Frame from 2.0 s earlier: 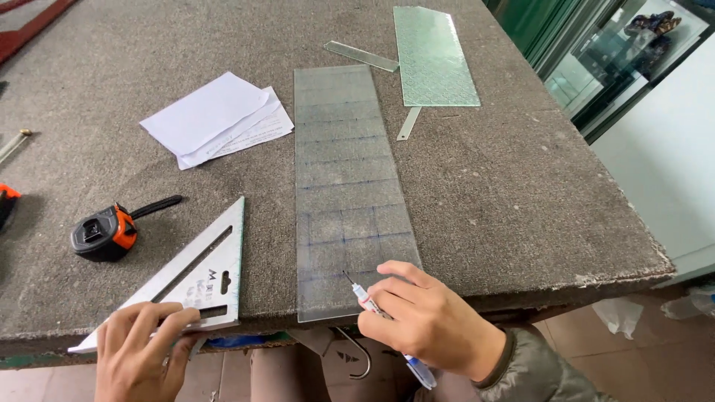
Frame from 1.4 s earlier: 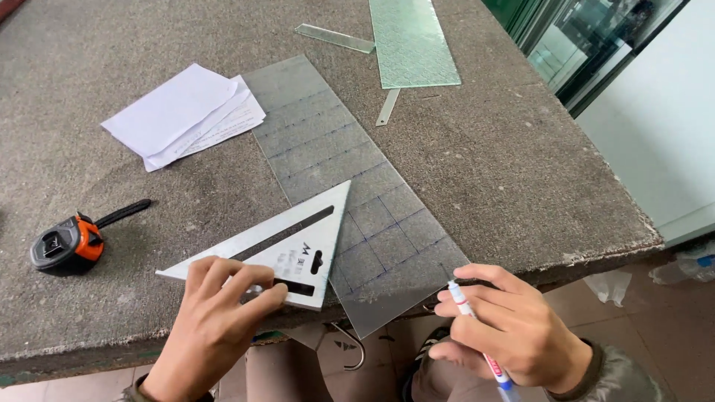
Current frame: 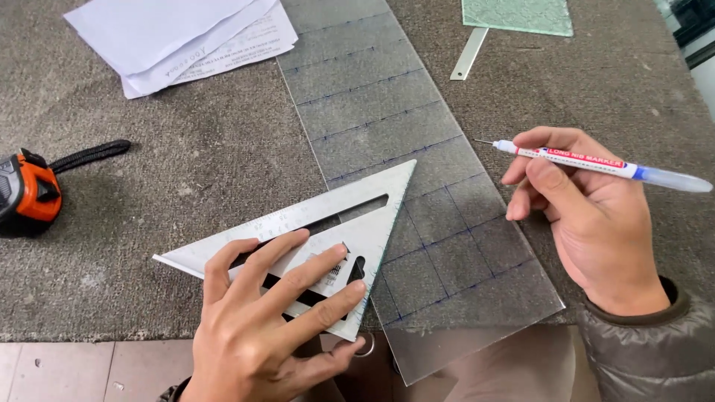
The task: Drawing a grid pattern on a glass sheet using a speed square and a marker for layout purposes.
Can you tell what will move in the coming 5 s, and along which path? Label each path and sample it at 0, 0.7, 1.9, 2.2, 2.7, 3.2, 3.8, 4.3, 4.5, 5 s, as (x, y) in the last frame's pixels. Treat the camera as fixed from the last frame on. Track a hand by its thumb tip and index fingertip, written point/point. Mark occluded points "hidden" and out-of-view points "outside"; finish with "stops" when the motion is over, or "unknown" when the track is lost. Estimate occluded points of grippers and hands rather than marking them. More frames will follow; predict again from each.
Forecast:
silver triangular speed square: (315, 248) (318, 229) (315, 230) (306, 231) stops
white and blue marker pen: (598, 165) (590, 163) (584, 116) (550, 115) (491, 129) (461, 144) (469, 151) (454, 191) (444, 215) (476, 206)
right hand: (534, 159)/(520, 145) (530, 159)/(512, 150) (511, 145)/(489, 165) (481, 157)/(464, 178) (429, 172)/(424, 188) (413, 179)/(410, 193) (418, 180)/(414, 196) (403, 223)/(398, 226) (396, 243)/(395, 253) (414, 242)/(402, 247)

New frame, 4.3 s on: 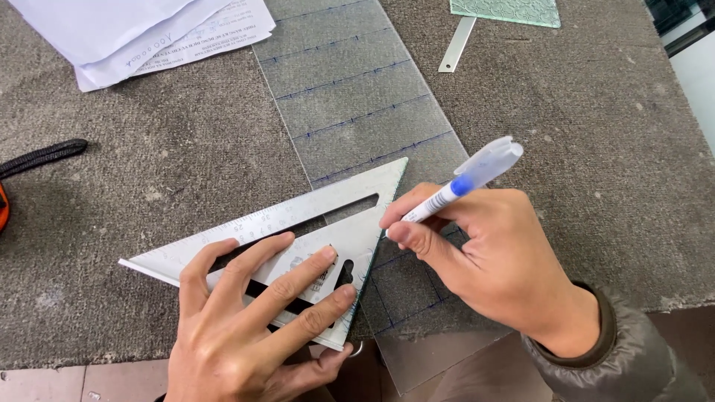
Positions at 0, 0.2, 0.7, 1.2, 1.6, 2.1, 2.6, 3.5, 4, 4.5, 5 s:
silver triangular speed square: (296, 249) (296, 249) (296, 248) (276, 254) (272, 265) (305, 292) (303, 282) stops
white and blue marker pen: (449, 193) (439, 219) (473, 209) (639, 208) (607, 219) (604, 217) (603, 215) (604, 217) (604, 216) (596, 189) (488, 208)
left hand: (354, 338)/(347, 293) (351, 341)/(348, 292) (352, 335)/(348, 292) (343, 345)/(322, 271) (333, 343)/(325, 294) (353, 386)/(355, 347) (353, 372)/(352, 340) (354, 371)/(353, 335) (354, 370)/(353, 336) (353, 376)/(353, 339) (355, 383)/(351, 337)
right hand: (396, 228)/(390, 230) (390, 250)/(387, 258) (408, 249)/(395, 253) (603, 218)/(563, 234) (578, 227)/(547, 237) (581, 221)/(544, 231) (586, 219)/(548, 235) (590, 221)/(550, 232) (589, 221)/(546, 234) (522, 210)/(490, 223) (431, 238)/(422, 246)

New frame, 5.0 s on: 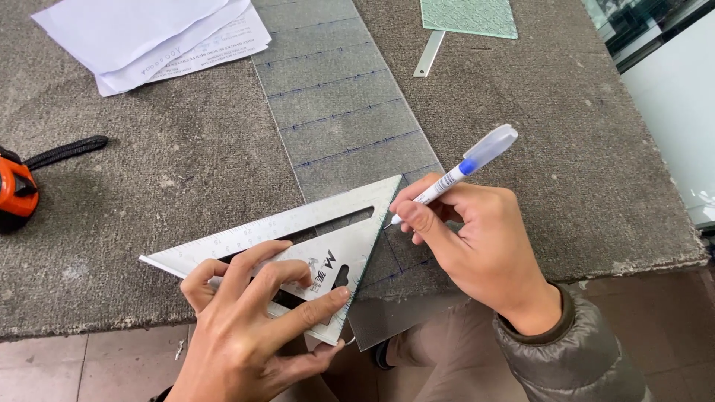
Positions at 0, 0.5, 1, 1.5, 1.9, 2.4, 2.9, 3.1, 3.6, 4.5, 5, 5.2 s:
silver triangular speed square: (299, 254) (299, 253) (298, 253) (300, 255) (298, 254) (258, 263) (250, 269) (233, 272) (204, 286) (266, 288) (250, 246) (226, 279)
long clear glass sheet with blue grid lines: (350, 126) (350, 126) (350, 126) (350, 126) (350, 126) (346, 131) (344, 131) (330, 131) (333, 127) (317, 127) stops
white and blue marker pen: (450, 179) (442, 182) (423, 219) (407, 235) (466, 207) (530, 190) (522, 193) (504, 200) (504, 198) (478, 210) (487, 219) (487, 238)
left hand: (346, 338)/(342, 296) (345, 338)/(341, 297) (342, 339)/(343, 298) (340, 336)/(343, 295) (339, 342)/(340, 298) (315, 338)/(300, 293) (309, 340)/(290, 291) (301, 341)/(277, 289) (278, 343)/(257, 308) (335, 362)/(322, 323) (303, 331)/(302, 288) (294, 343)/(282, 303)
right hand: (405, 205)/(399, 216) (398, 206)/(395, 220) (378, 248)/(378, 260) (364, 269)/(365, 276) (407, 244)/(397, 253) (512, 198)/(487, 216) (500, 203)/(477, 221) (485, 213)/(463, 233) (484, 211)/(463, 231) (461, 222)/(441, 244) (469, 234)/(446, 257) (474, 262)/(451, 285)

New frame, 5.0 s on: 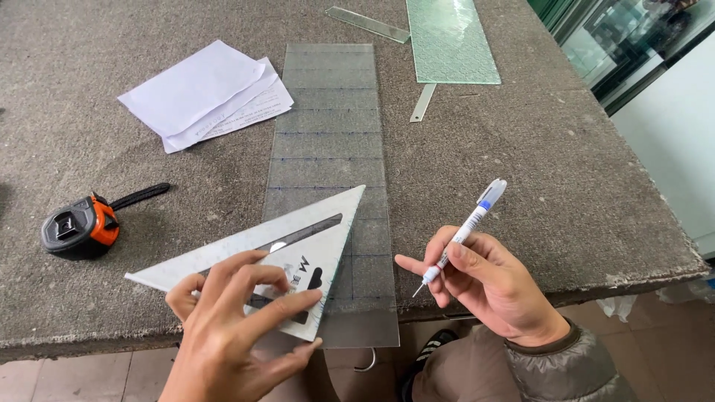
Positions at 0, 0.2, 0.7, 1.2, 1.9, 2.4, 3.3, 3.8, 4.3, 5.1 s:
silver triangular speed square: (273, 265) (254, 291) (191, 328) (194, 328) (236, 334) (244, 325) (262, 343) (261, 325) (261, 320) (261, 315)
long clear glass sheet with blue grid lines: (328, 170) (326, 169) (304, 169) stops
white and blue marker pen: (461, 236) (458, 250) (369, 275) (369, 268) (390, 209) (396, 208) (402, 209) stops
left hand: (316, 338)/(313, 298) (308, 347)/(297, 311) (264, 347)/(248, 326) (270, 341)/(252, 328) (315, 356)/(295, 331) (295, 378)/(266, 312) outside/(234, 360) (295, 391)/(297, 301) (291, 363)/(296, 301) (265, 329)/(297, 297)
right hand: (447, 248)/(431, 269) (446, 269)/(434, 291) (359, 298)/(352, 321) (358, 287)/(349, 311) (373, 225)/(356, 241) (375, 223)/(358, 237) (376, 231)/(359, 240) (380, 228)/(361, 238) (379, 227)/(361, 241) (381, 230)/(363, 245)

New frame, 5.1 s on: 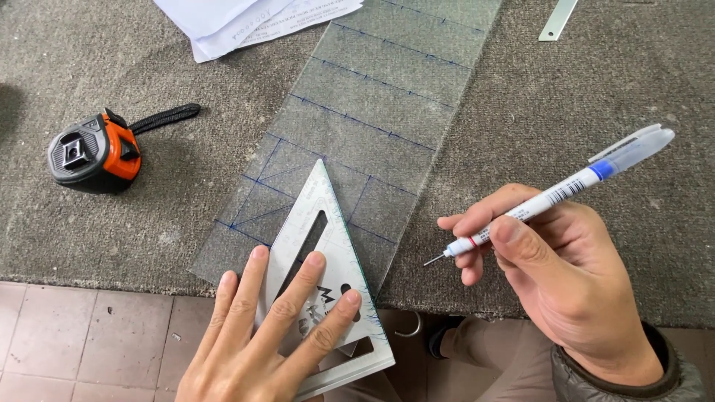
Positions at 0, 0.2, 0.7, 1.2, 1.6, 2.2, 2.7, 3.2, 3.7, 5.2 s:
silver triangular speed square: (308, 313) (310, 312) (309, 313) (308, 313) (308, 313) (305, 318) (304, 321) (307, 317) (311, 315) (274, 322)
white and blue marker pen: (552, 197) (553, 197) (551, 195) (550, 195) (549, 196) (447, 187) (383, 190) (376, 229) (381, 282) outside
left hand: (312, 335)/(356, 291) (312, 330)/(356, 289) (313, 331)/(353, 290) (319, 341)/(354, 291) (340, 363)/(354, 293) (333, 360)/(350, 296) (336, 366)/(350, 298) (313, 362)/(350, 301) (308, 376)/(354, 302) (274, 388)/(306, 312)
right hand: (499, 222)/(460, 236) (499, 222)/(459, 234) (499, 222)/(461, 233) (500, 222)/(462, 230) (500, 222)/(463, 231) (374, 213)/(368, 221) (340, 218)/(347, 223) (341, 256)/(348, 256) (349, 310)/(358, 304) (495, 380)/(465, 368)

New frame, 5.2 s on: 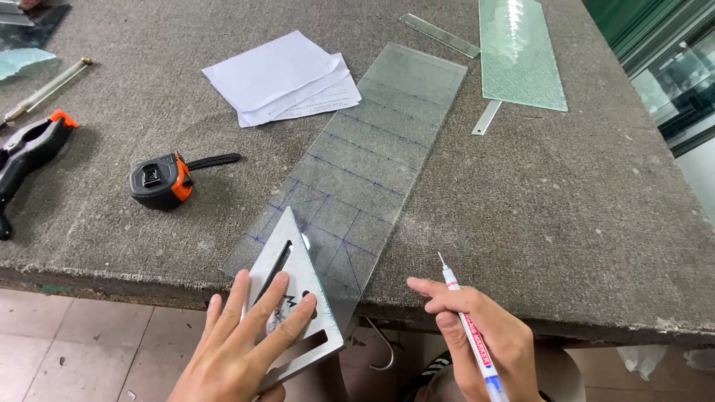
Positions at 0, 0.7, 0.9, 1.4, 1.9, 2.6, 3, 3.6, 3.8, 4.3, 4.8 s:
silver triangular speed square: (279, 318) (307, 301) (303, 297) (302, 299) (304, 299) stops
white and blue marker pen: (474, 335) (471, 330) (476, 319) (488, 292) (490, 292) (490, 287) (490, 286) (496, 282) (507, 276) (400, 152) (346, 146)
left hand: (269, 386)/(310, 303) (287, 371)/(342, 292) (286, 371)/(340, 288) (284, 374)/(339, 290) (287, 374)/(342, 288) (305, 369)/(342, 286) (304, 355)/(343, 286) (301, 359)/(344, 283) (303, 359)/(344, 285) (294, 371)/(345, 285) (311, 366)/(345, 284)
right hand: (442, 313)/(425, 314) (443, 309)/(428, 313) (447, 299)/(431, 303) (460, 267)/(444, 274) (462, 266)/(444, 275) (462, 267)/(444, 276) (465, 265)/(448, 273) (469, 258)/(457, 262) (470, 247)/(455, 234) (360, 181)/(357, 194) (326, 167)/(328, 177)

